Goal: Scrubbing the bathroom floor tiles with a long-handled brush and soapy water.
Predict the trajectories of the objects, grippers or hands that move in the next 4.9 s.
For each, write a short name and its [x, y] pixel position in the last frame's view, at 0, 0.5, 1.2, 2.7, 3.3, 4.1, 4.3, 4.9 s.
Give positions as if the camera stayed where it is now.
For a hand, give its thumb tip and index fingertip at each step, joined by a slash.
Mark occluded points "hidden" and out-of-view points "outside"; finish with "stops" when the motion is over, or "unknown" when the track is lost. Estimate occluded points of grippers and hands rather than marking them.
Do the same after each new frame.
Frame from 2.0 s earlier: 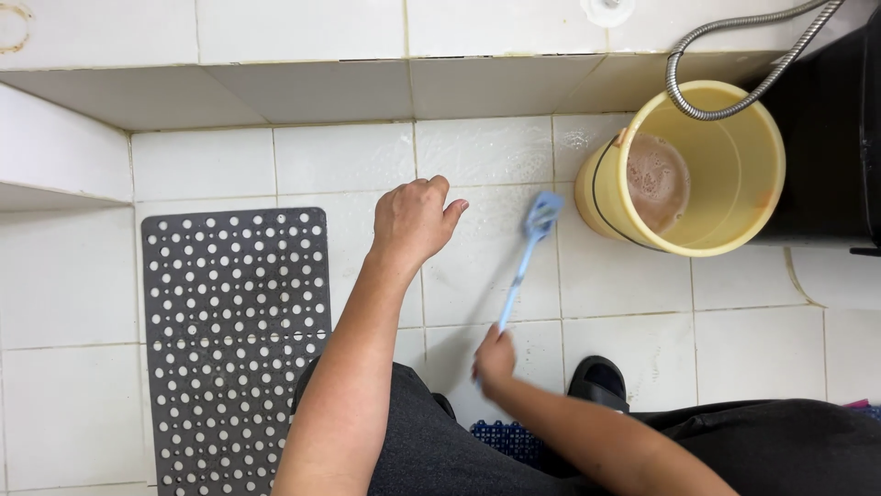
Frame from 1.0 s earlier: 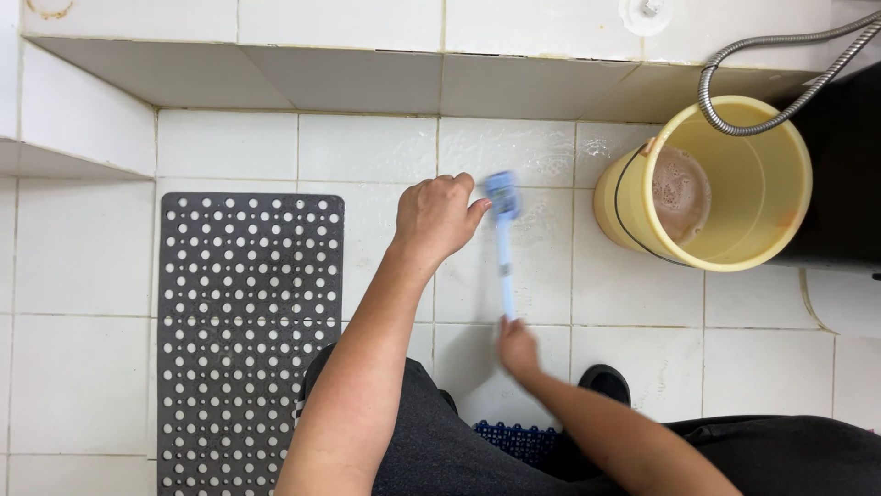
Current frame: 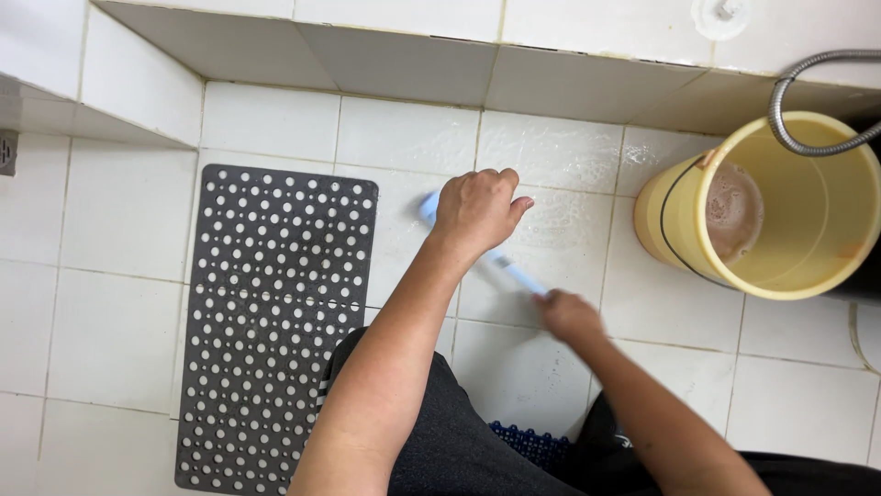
light blue long-handled scrub brush: [501, 260] [528, 267] [529, 257] [463, 256] [486, 298] [512, 303] [495, 276] [599, 251]
left hand: [531, 202]/[504, 198] [527, 204]/[504, 200] [534, 210]/[510, 204] [546, 215]/[522, 208] [551, 215]/[527, 209] [553, 216]/[526, 212] [545, 214]/[522, 208] [534, 216]/[508, 210]
right hand: [534, 297]/[546, 310] [551, 305]/[562, 321] [548, 304]/[558, 319] [495, 296]/[509, 313] [505, 344]/[508, 370] [508, 349]/[502, 376] [501, 321]/[499, 348] [572, 288]/[562, 314]

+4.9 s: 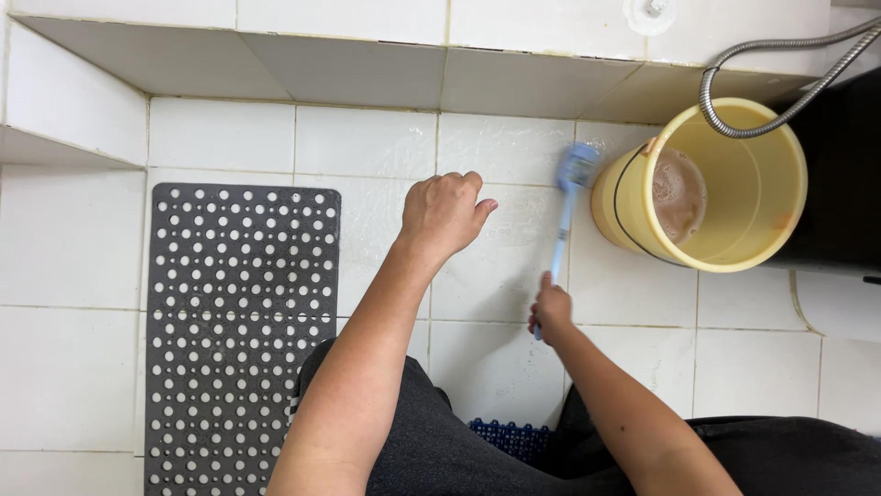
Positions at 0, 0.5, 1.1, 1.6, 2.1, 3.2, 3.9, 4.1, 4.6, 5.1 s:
light blue long-handled scrub brush: [563, 234] [571, 229] [506, 208] [467, 206] [563, 220] [542, 257] [544, 268] [467, 267] [441, 237] [452, 243]
left hand: [495, 204]/[469, 200] [495, 205]/[469, 201] [501, 207]/[477, 203] [504, 207]/[481, 201] [505, 209]/[481, 204] [509, 211]/[485, 205] [500, 212]/[477, 204] [512, 215]/[489, 209] [537, 247]/[516, 236] [531, 237]/[511, 229]
right hand: [540, 273]/[533, 299] [542, 265]/[535, 291] [501, 252]/[494, 268] [474, 253]/[470, 274] [532, 264]/[526, 281] [524, 284]/[512, 303] [525, 299]/[512, 319] [475, 298]/[466, 315] [458, 293]/[461, 301] [486, 280]/[493, 289]

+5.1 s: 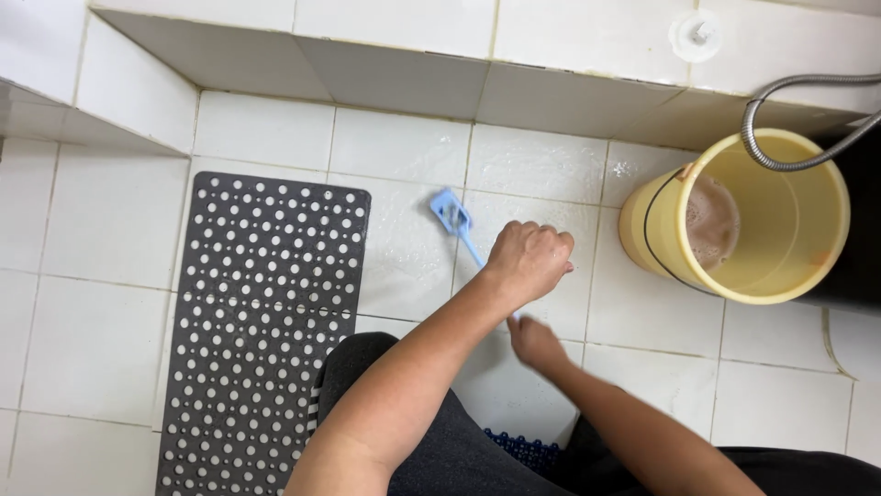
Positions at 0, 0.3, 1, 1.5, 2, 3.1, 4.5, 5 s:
light blue long-handled scrub brush: [480, 263] [482, 236] [440, 246] [392, 220] [444, 194] [557, 153] [573, 141] [603, 153]
left hand: [569, 268]/[548, 257] [569, 267]/[547, 256] [565, 258]/[543, 249] [563, 253]/[539, 248] [529, 236]/[507, 227] [593, 224]/[566, 223] [597, 214]/[598, 232] [612, 224]/[609, 242]
right hand: [511, 304]/[517, 314] [502, 300]/[509, 313] [466, 301]/[466, 292] [416, 260]/[423, 273] [422, 277]/[423, 274] [580, 246]/[569, 257] outside unknown

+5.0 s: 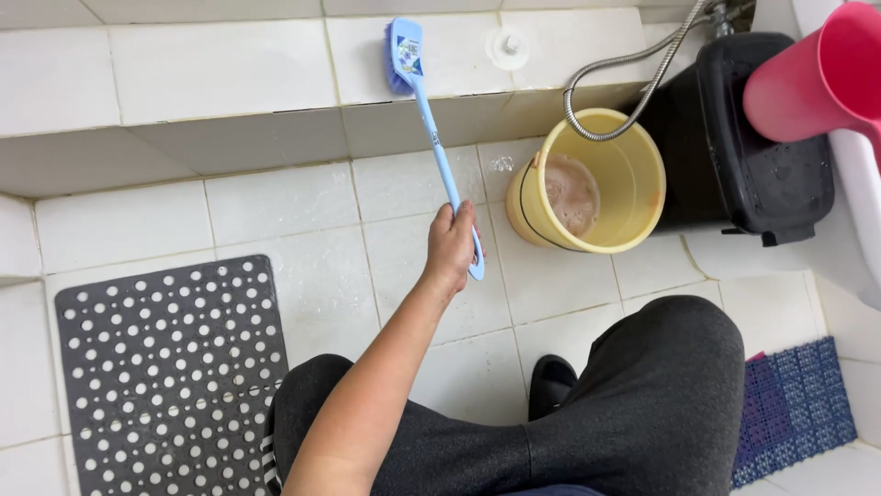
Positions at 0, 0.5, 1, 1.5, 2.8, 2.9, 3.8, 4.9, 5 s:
light blue long-handled scrub brush: [435, 141] [437, 144] [464, 132] [485, 146] [488, 149] [526, 105] [494, 125] [529, 92] [491, 106]
left hand: [465, 198]/[469, 214] [464, 199]/[471, 216] [468, 191]/[490, 192] [449, 182]/[453, 175] [440, 180]/[452, 176] [441, 181]/[452, 176] [446, 180]/[455, 175] [453, 175]/[457, 171] [452, 175]/[456, 172]

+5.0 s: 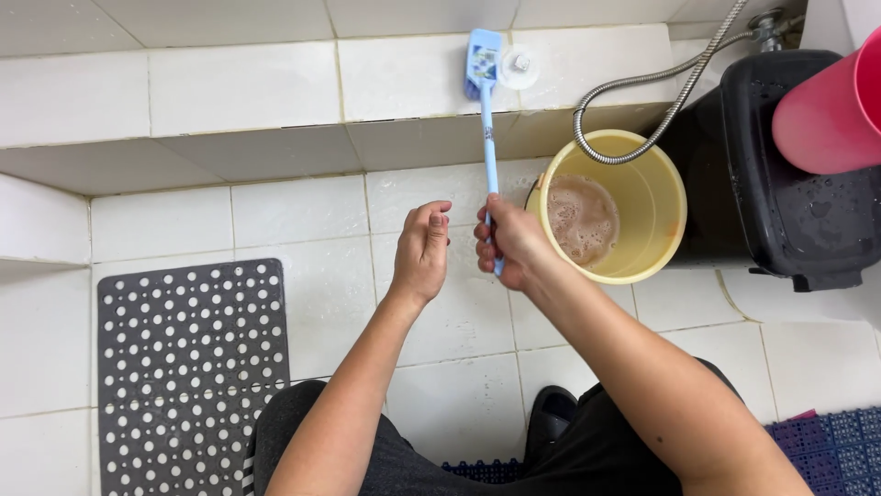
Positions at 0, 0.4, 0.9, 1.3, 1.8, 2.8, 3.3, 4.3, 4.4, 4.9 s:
light blue long-handled scrub brush: [489, 139] [513, 119] [473, 130] [498, 113] [460, 166] [384, 168] [386, 158] [533, 153] [503, 175] [510, 141]
left hand: [438, 213]/[450, 206] [436, 213]/[448, 204] [418, 211]/[432, 197] [407, 208]/[428, 194] [401, 205]/[419, 190] [413, 204]/[422, 189] [415, 207]/[425, 189] [431, 208]/[441, 194] stops
right hand: [505, 184]/[497, 206] [500, 178]/[495, 193] [465, 168]/[457, 181] [474, 173]/[469, 185] [464, 218]/[458, 234] [422, 214]/[413, 238] [426, 199]/[422, 226] [511, 216]/[502, 238] [501, 225]/[492, 247] [499, 206]/[494, 229]

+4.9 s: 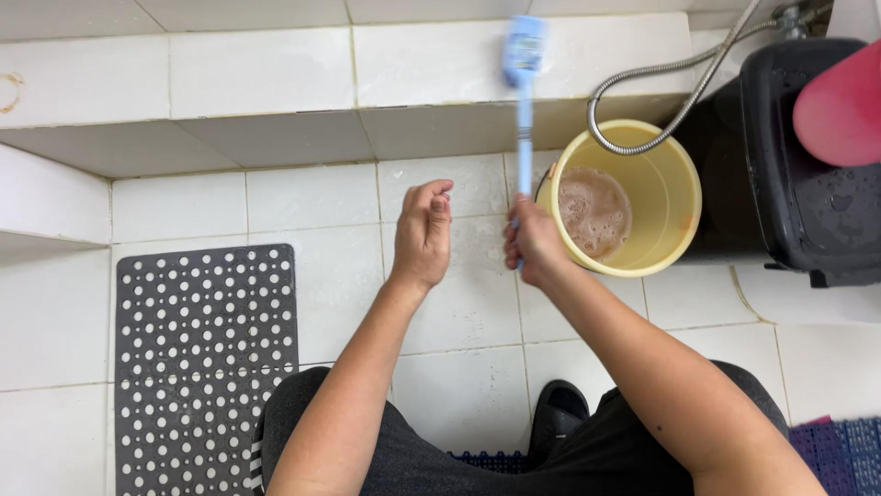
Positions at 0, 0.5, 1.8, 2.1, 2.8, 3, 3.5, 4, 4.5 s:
light blue long-handled scrub brush: [524, 136] [348, 114] [374, 124] [446, 116] [483, 93] [444, 109] [486, 68] [451, 94] [526, 134]
left hand: [442, 198]/[450, 185] [393, 185]/[392, 161] [308, 188]/[329, 162] [301, 188]/[326, 161] [318, 187]/[346, 163] [315, 185]/[343, 159] [306, 182]/[340, 156] [309, 183]/[340, 158] [352, 182]/[378, 163]
right hand: [511, 202]/[505, 225] [377, 183]/[384, 205] [372, 172]/[352, 188] [435, 161]/[421, 181] [465, 133]/[444, 151] [435, 149]/[416, 169] [459, 95]/[428, 110] [425, 122]/[409, 140] [538, 190]/[534, 204]

